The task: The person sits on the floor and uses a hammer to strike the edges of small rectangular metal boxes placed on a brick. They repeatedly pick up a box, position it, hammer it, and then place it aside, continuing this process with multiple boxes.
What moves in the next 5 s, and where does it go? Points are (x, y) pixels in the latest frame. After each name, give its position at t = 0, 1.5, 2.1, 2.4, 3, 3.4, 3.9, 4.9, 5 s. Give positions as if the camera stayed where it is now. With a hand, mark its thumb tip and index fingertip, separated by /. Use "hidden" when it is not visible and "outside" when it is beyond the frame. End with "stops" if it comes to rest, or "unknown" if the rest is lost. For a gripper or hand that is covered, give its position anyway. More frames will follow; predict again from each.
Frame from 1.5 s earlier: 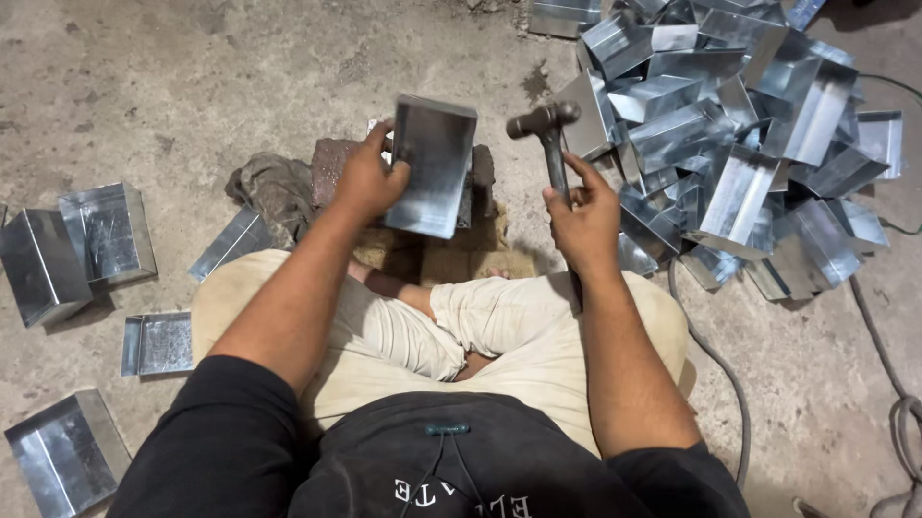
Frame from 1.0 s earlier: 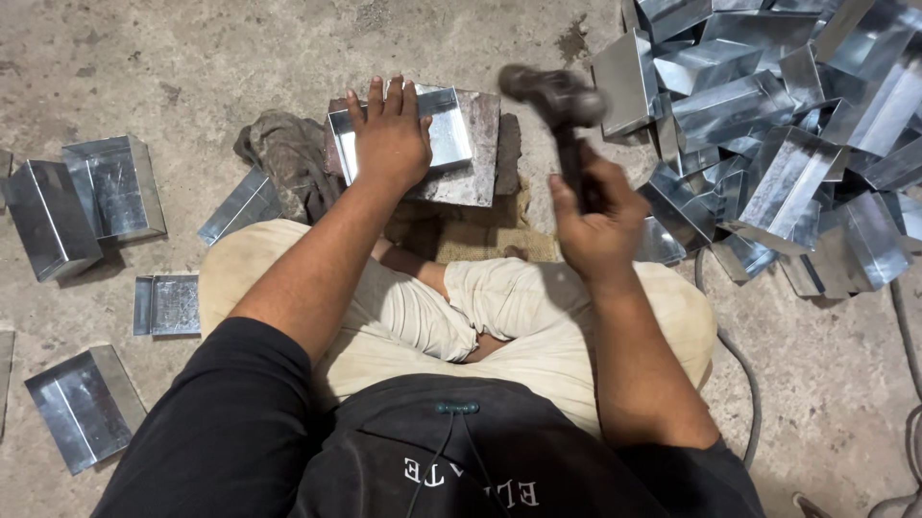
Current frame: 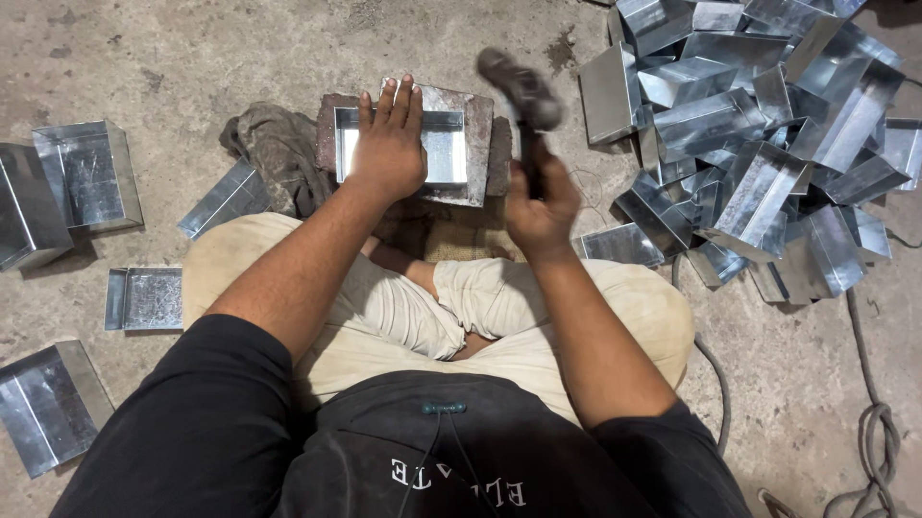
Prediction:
ball-peen hammer: (527, 127) (520, 184) (773, 145) (527, 159) (536, 167) (521, 180) (501, 172) (736, 38) (589, 25)
rectangular sheet-metal box: (401, 145) (414, 150) (432, 108) (429, 107) (430, 120) (397, 149) (392, 149) (475, 135) (474, 135)
left hand: (414, 142)/(411, 89) (423, 202)/(405, 103) (433, 177)/(405, 66) (430, 173)/(402, 63) (423, 184)/(405, 76) (425, 131)/(390, 88) (426, 133)/(397, 81) (440, 135)/(428, 98) (437, 136)/(428, 95)
right hand: (511, 167)/(521, 149) (528, 219)/(532, 183) (695, 228)/(746, 206) (539, 211)/(551, 169) (529, 209)/(544, 176) (520, 213)/(532, 182) (501, 208)/(511, 177) (650, 116)/(692, 80) (542, 85)/(558, 46)

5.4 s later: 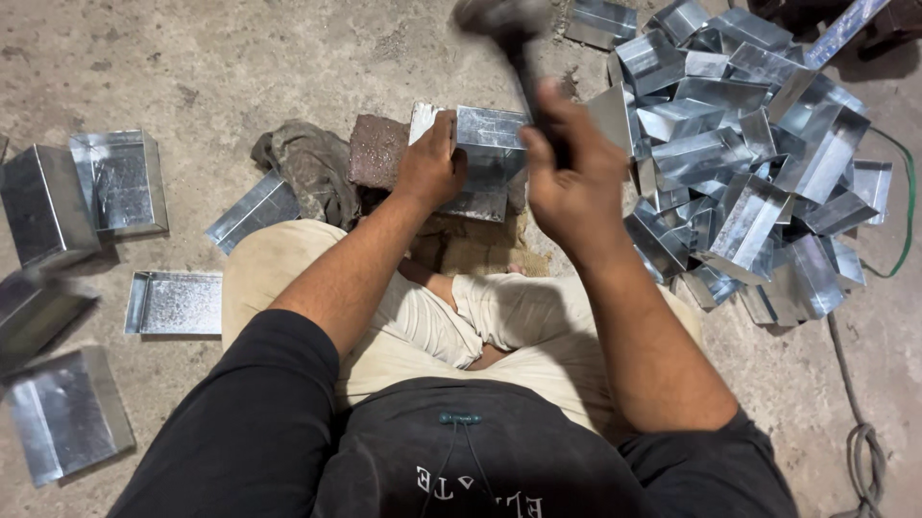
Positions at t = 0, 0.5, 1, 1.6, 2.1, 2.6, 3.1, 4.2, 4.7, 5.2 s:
ball-peen hammer: (526, 72) (555, 181) (543, 165) (523, 153) (543, 188) (549, 195) (537, 195) (503, 177) (504, 202) (504, 202)
rectangular sheet-metal box: (488, 155) (468, 150) (439, 180) (432, 173) (438, 177) (445, 179) (456, 173) (465, 161) (588, 189) hidden
left hand: (459, 153)/(454, 116) (439, 129)/(427, 111) (443, 150)/(444, 151) (442, 156)/(444, 109) (421, 155)/(436, 97) (424, 155)/(489, 118) (418, 143)/(421, 75) (419, 162)/(418, 159) (457, 164)/(465, 155) (435, 162)/(433, 151)
right hand: (524, 135)/(534, 89) (547, 214)/(566, 186) (540, 207)/(555, 179) (516, 194)/(528, 175) (536, 202)/(545, 188) (542, 205)/(554, 196) (529, 207)/(540, 198) (497, 194)/(506, 177) (581, 200)/(576, 184) (800, 187)/(752, 161)

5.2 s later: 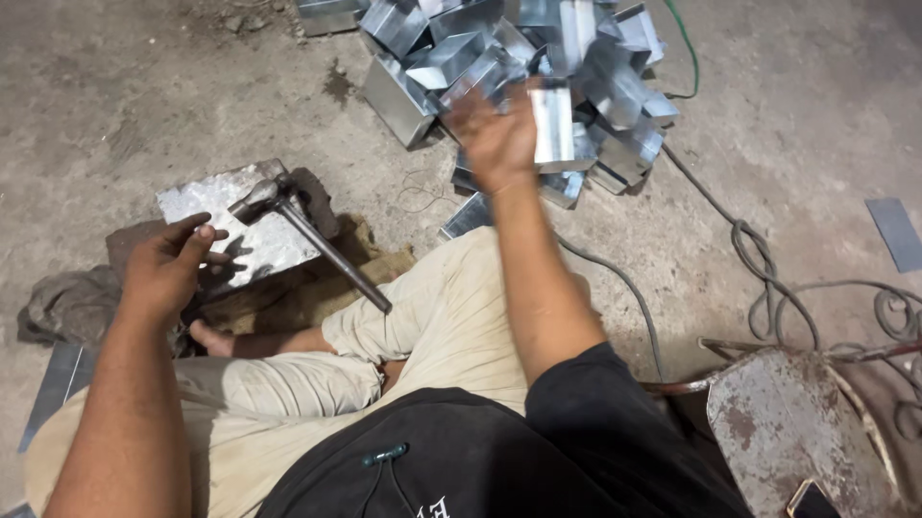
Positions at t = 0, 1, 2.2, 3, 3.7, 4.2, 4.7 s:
ball-peen hammer: (305, 230) (312, 217) (336, 211) (385, 170) (292, 233) (321, 219) (356, 165)
rectangular sheet-metal box: hidden (22, 515) (143, 272) (186, 247) (184, 249) (190, 277) (182, 281)
left hand: (210, 229)/(210, 217) (148, 453)/(127, 462) (245, 227)/(234, 233) (234, 288)/(189, 198) (233, 287)/(189, 198) (233, 296)/(179, 219) (199, 256)/(174, 241)
right hand: (531, 77)/(497, 71) (321, 214)/(309, 204) (352, 239)/(343, 205) (378, 231)/(387, 202) (321, 250)/(304, 229) (335, 239)/(328, 204) (366, 209)/(372, 175)

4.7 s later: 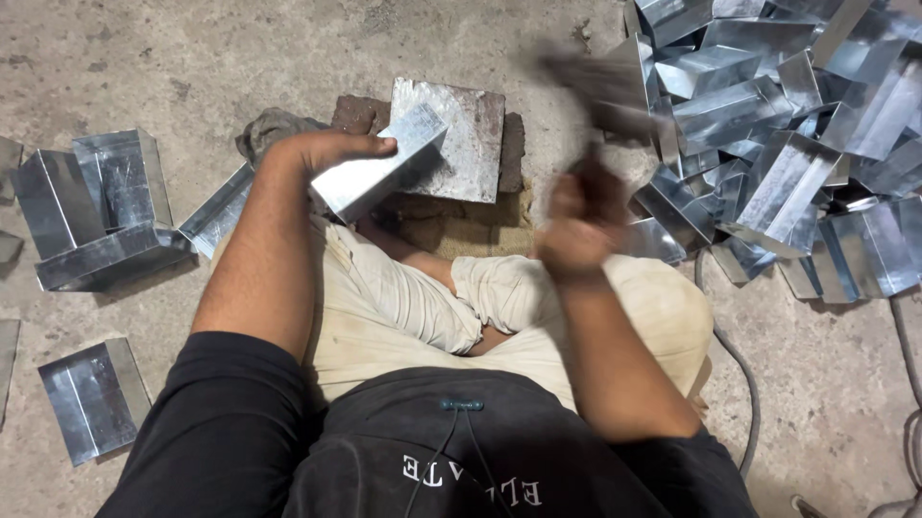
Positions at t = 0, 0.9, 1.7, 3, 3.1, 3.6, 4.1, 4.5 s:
ball-peen hammer: (594, 129) (803, 158) (526, 135) (507, 173) (509, 173) (628, 65) (449, 85) (480, 21)
rectangular sheet-metal box: (377, 163) (430, 96) (432, 91) (409, 160) (413, 163) (452, 133) (469, 130) (474, 130)
left hand: (391, 147)/(369, 125) (445, 161)/(401, 64) (444, 160)/(397, 61) (423, 179)/(398, 114) (416, 156)/(400, 122) (425, 145)/(413, 96) (442, 142)/(432, 101) (441, 141)/(433, 101)
right hand: (579, 176)/(605, 145) (724, 187)/(796, 169) (528, 178)/(540, 143) (513, 203)/(518, 172) (515, 203)/(519, 171) (613, 137)/(639, 87) (479, 131)/(476, 87) (481, 98)/(485, 70)

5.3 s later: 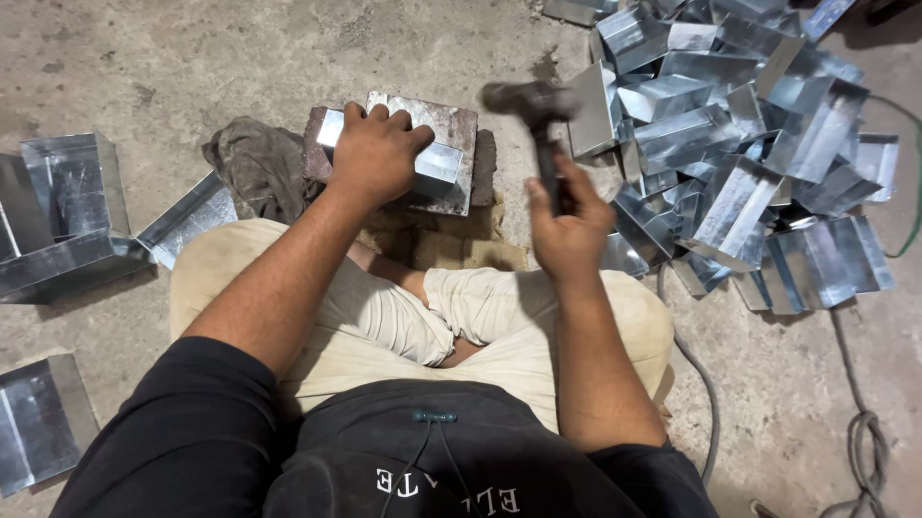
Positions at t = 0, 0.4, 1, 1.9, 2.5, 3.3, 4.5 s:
ball-peen hammer: (540, 137) (496, 166) (514, 146) (506, 171) (539, 151) (449, 53) (518, 145)
rectangular sheet-metal box: (392, 152) (391, 150) (392, 163) (390, 170) (373, 145) (442, 146) (399, 150)
left hand: (406, 151)/(419, 141) (408, 152)/(421, 139) (414, 162)/(404, 119) (402, 210)/(416, 132) (377, 145)/(394, 124) (407, 148)/(408, 116) (402, 141)/(414, 138)
right hand: (529, 182)/(548, 148) (501, 198)/(512, 162) (509, 186)/(523, 164) (504, 199)/(517, 175) (525, 190)/(555, 151) (480, 128)/(463, 62) (514, 181)/(524, 154)

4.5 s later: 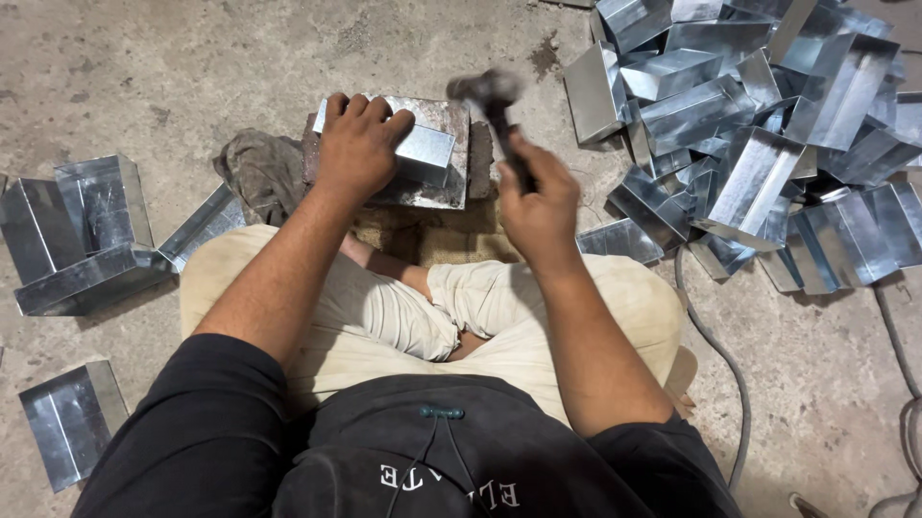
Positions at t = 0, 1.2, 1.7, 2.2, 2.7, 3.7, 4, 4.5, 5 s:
ball-peen hammer: (500, 127) (444, 129) (464, 164) (460, 175) (642, 112) (625, 113) (758, 163) (514, 119) (501, 159)
rectangular sheet-metal box: (386, 142) (375, 150) (374, 146) (372, 145) (390, 169) (391, 113) (401, 106) (404, 108) (404, 118)
left hand: (388, 133)/(400, 129) (422, 170)/(371, 108) (416, 157)/(373, 99) (412, 155)/(371, 99) (394, 198)/(368, 102) (410, 176)/(359, 67) (416, 176)/(371, 73) (417, 178)/(367, 75) (393, 177)/(370, 76)
right hand: (499, 164)/(506, 135) (461, 162)/(454, 131) (478, 192)/(469, 159) (473, 196)/(465, 164) (619, 167)/(644, 149) (606, 165)/(640, 127) (629, 166)/(680, 158) (504, 165)/(517, 152) (507, 195)/(513, 156)

